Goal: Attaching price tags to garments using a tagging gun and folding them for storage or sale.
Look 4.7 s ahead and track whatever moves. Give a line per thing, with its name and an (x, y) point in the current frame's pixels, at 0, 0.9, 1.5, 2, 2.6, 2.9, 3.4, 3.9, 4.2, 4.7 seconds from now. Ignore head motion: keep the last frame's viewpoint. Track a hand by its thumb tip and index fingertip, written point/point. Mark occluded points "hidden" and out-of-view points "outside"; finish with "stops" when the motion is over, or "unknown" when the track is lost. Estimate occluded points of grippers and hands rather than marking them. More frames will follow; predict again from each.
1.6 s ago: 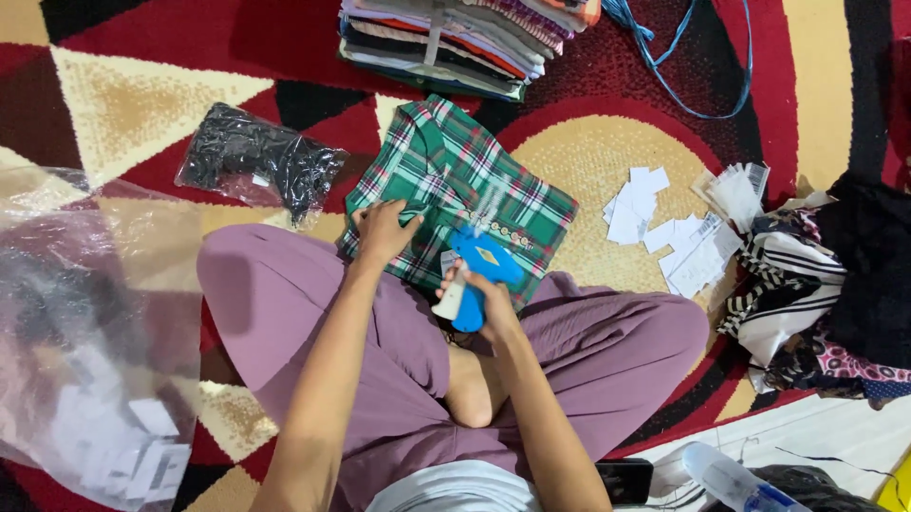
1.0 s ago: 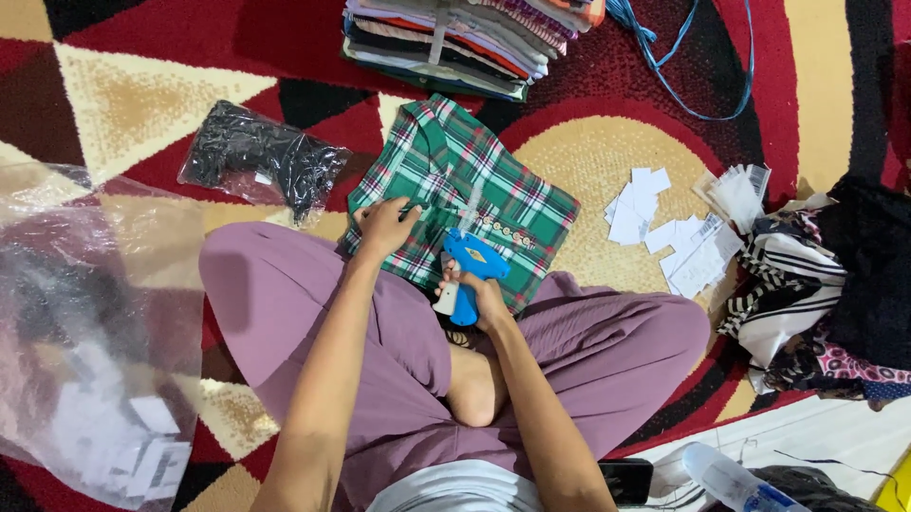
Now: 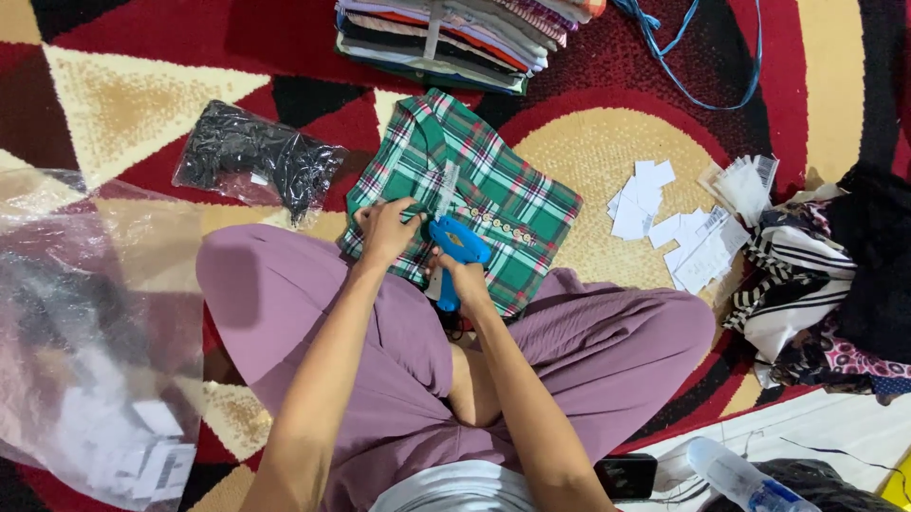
blue tagging gun: (458, 246) (457, 246) (492, 268) (558, 226) stops
white barcode price tag: (434, 282) (435, 281) (454, 269) (454, 269) (452, 266) (448, 272) (443, 268) stops
right hand: (417, 251)/(434, 250) (424, 249)/(431, 244) (455, 274)/(465, 267) (546, 259)/(581, 229) (460, 213)/(463, 214) (442, 222)/(445, 219) (437, 221)/(437, 221) stops

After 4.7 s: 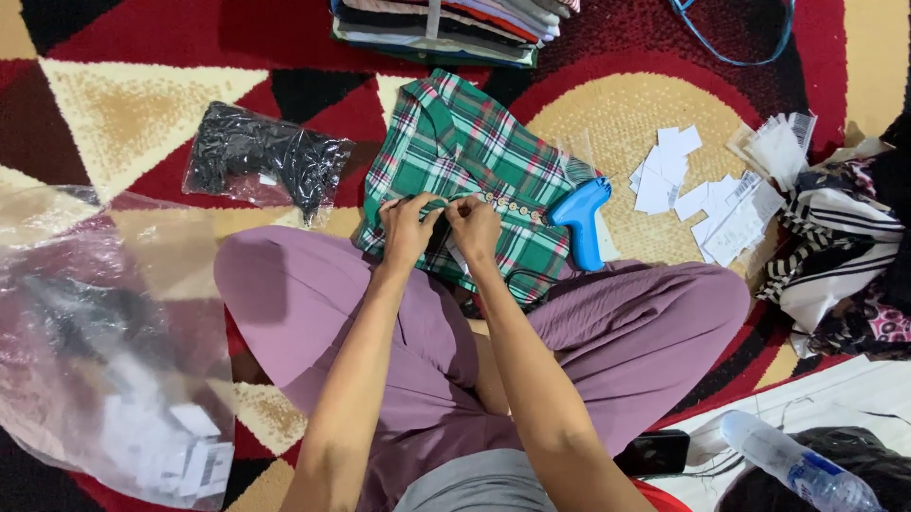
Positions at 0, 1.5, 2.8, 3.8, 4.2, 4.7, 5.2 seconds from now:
left hand: (439, 209)/(440, 202) (438, 203)/(445, 198) (440, 199)/(443, 192) (435, 185)/(434, 176) (438, 190)/(431, 175) (439, 194)/(430, 176) (439, 193)/(424, 175)

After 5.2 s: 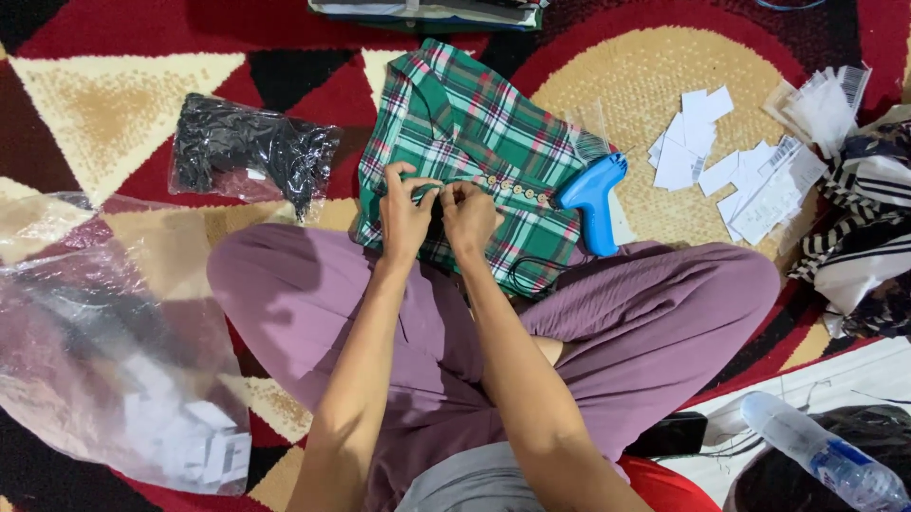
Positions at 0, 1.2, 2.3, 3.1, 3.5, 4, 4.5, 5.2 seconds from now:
left hand: (432, 189)/(413, 171) (433, 190)/(432, 178) (431, 192)/(440, 178) (432, 196)/(443, 182) (434, 184)/(435, 168) (417, 156)/(421, 179) (426, 189)/(439, 180) (420, 188)/(433, 180)
right hand: (451, 188)/(444, 197) (448, 187)/(444, 196) (447, 187)/(444, 194) (449, 195)/(445, 201) (448, 188)/(445, 193) (440, 195)/(441, 194) (443, 195)/(444, 195) (442, 187)/(437, 178)

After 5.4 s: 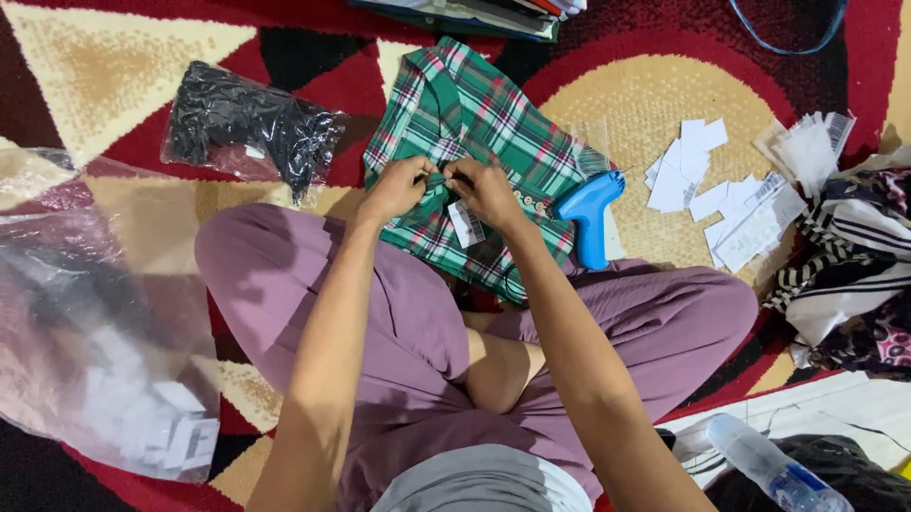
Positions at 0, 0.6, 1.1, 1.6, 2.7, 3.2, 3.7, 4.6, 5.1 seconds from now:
white barcode price tag: (465, 223) (465, 226) (466, 222) (469, 222) (463, 218) (462, 219) (478, 248) (467, 236) (470, 240)
left hand: (425, 177)/(436, 172) (428, 180)/(437, 173) (432, 178)/(440, 171) (445, 180)/(430, 173) (430, 202)/(433, 180) (436, 196)/(439, 177) (443, 202)/(450, 185) (434, 183)/(438, 174) (432, 182)/(421, 175)
right hand: (446, 182)/(441, 174) (447, 183)/(445, 176) (452, 162)/(449, 174) (443, 174)/(444, 175) (461, 165)/(456, 179) (445, 170)/(456, 170) (444, 161)/(453, 170) (463, 259)/(465, 257) (481, 243)/(477, 240)

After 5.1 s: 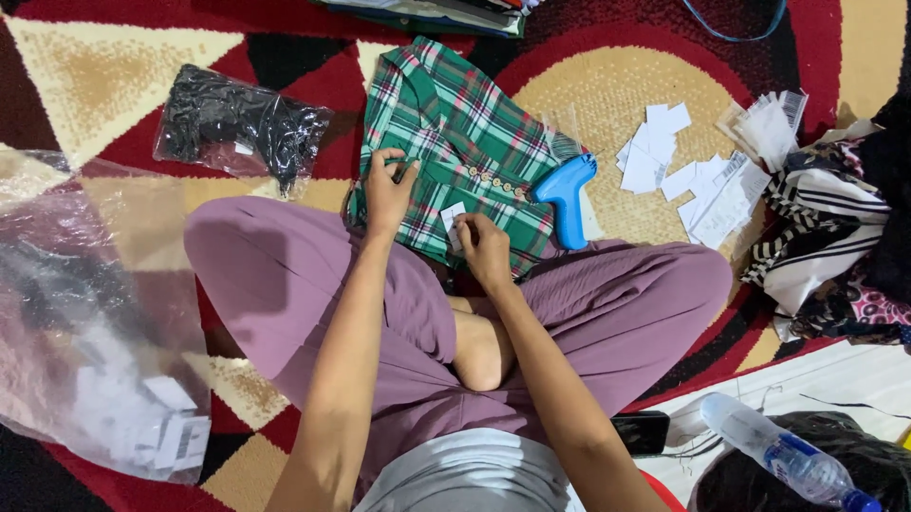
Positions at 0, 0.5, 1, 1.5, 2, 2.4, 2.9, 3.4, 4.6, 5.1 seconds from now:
white barcode price tag: (453, 220) (453, 217) (453, 217) (455, 220) (456, 221) (461, 215) (450, 193) (447, 194) stops
left hand: (412, 162)/(402, 157) (410, 161)/(405, 165) (409, 158)/(404, 163) (409, 158)/(403, 164) (412, 156)/(405, 160) (403, 148)/(408, 155) (431, 137)/(426, 122) (435, 148)/(439, 144) (442, 170)/(427, 157) (443, 172)/(428, 158)
right hand: (462, 221)/(459, 219) (452, 229)/(462, 218) (452, 226)/(458, 225) (460, 226)/(464, 228) (463, 226)/(466, 225) (476, 206)/(477, 202) (472, 155)/(469, 150) (464, 161)/(462, 151) (459, 175)/(461, 165) (468, 171)/(469, 159)

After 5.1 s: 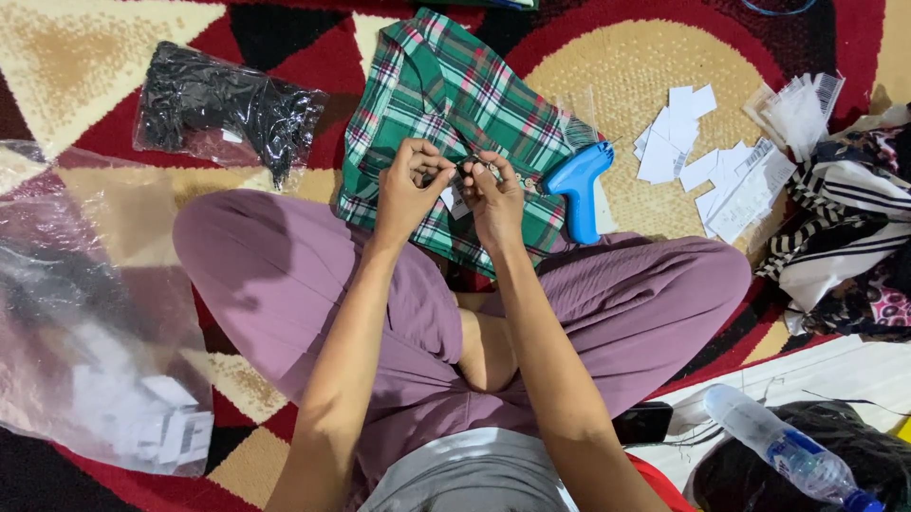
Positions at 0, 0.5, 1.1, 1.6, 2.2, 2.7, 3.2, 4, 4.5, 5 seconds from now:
blue tagging gun: (578, 178) (578, 178) (578, 178) (578, 178) (578, 178) (578, 178) (578, 178) (634, 186) (635, 199) (635, 199)
white barcode price tag: (454, 199) (457, 197) (457, 200) (459, 200) (460, 206) (460, 200) (461, 190) (461, 190) (475, 181) (469, 165)
left hand: (451, 170)/(435, 156) (451, 170)/(434, 154) (451, 171)/(433, 152) (448, 176)/(430, 159) (449, 177)/(431, 165) (453, 171)/(426, 167) (421, 159)/(419, 150) (407, 213)/(437, 180) (423, 215)/(446, 202) (406, 214)/(447, 170)
right hand: (477, 167)/(478, 153) (478, 164)/(476, 158) (472, 164)/(462, 162) (467, 167)/(459, 165) (464, 175)/(461, 172) (463, 172)/(458, 171) (512, 181)/(512, 159) (613, 202)/(640, 176) (492, 193)/(497, 188) (484, 184)/(491, 153)

